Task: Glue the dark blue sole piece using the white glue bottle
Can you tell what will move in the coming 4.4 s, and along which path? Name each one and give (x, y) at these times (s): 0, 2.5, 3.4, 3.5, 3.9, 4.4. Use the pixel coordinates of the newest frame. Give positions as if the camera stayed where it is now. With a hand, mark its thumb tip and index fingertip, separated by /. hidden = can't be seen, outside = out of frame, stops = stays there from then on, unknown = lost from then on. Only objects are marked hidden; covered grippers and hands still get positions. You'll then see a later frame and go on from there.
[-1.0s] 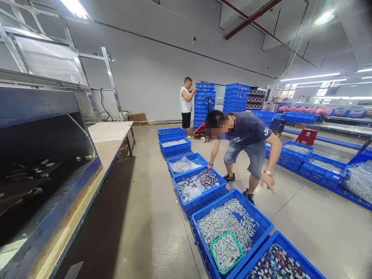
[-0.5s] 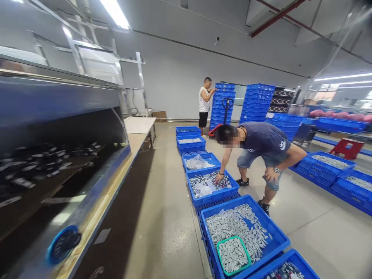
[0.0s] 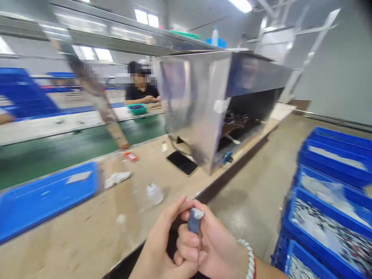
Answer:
dark blue sole piece with light grey ends: (196, 220) (107, 266) (104, 251) (104, 251) (102, 240) (107, 241)
translucent white glue bottle: (154, 194) (154, 194) (154, 194) (154, 194) (152, 204) (153, 201)
left hand: (189, 249)/(178, 202) (92, 273)/(98, 260) (111, 249)/(109, 239) (111, 249)/(109, 239) (93, 255)/(99, 247) (86, 268)/(105, 249)
right hand: (190, 200)/(186, 222) (104, 276)/(96, 261) (168, 212)/(176, 192) (165, 212)/(173, 190) (145, 214)/(159, 203) (157, 204)/(156, 199)

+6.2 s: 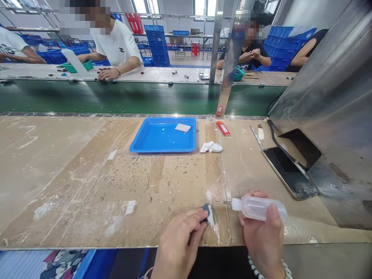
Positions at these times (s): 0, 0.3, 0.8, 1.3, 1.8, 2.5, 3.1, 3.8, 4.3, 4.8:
translucent white glue bottle: (260, 208) (261, 217) (261, 224) (258, 223) (254, 231) (269, 216) (263, 204) (275, 220) (258, 246) (239, 229)
left hand: (201, 223)/(202, 230) (208, 226)/(216, 220) (208, 222)/(211, 221) (208, 218)/(213, 221) (205, 212)/(208, 220) (203, 212)/(207, 222) (211, 230)/(211, 213) (207, 219)/(209, 209) (206, 214)/(204, 208) (203, 215)/(203, 207)
right hand: (271, 204)/(256, 198) (256, 209)/(252, 202) (252, 219)/(249, 212) (243, 219)/(244, 213) (235, 232)/(239, 215) (264, 207)/(257, 200) (271, 201)/(263, 195) (260, 223)/(271, 211) (242, 246)/(251, 233) (232, 234)/(239, 223)

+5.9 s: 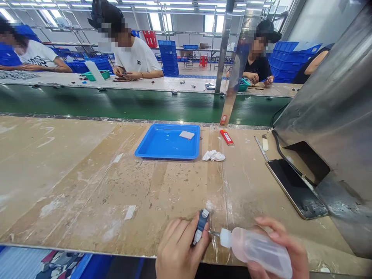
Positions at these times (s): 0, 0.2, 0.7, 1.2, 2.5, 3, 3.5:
dark blue sole piece with light grey ends: (201, 225) (202, 226) (214, 263) outside outside outside outside
translucent white glue bottle: (259, 250) (266, 232) (263, 213) stops
left hand: (203, 227)/(203, 219) (203, 229)/(205, 222) (212, 278)/(215, 254) outside outside unknown
right hand: (247, 257)/(263, 241) (260, 247)/(273, 236) (256, 221)/(270, 203) outside unknown

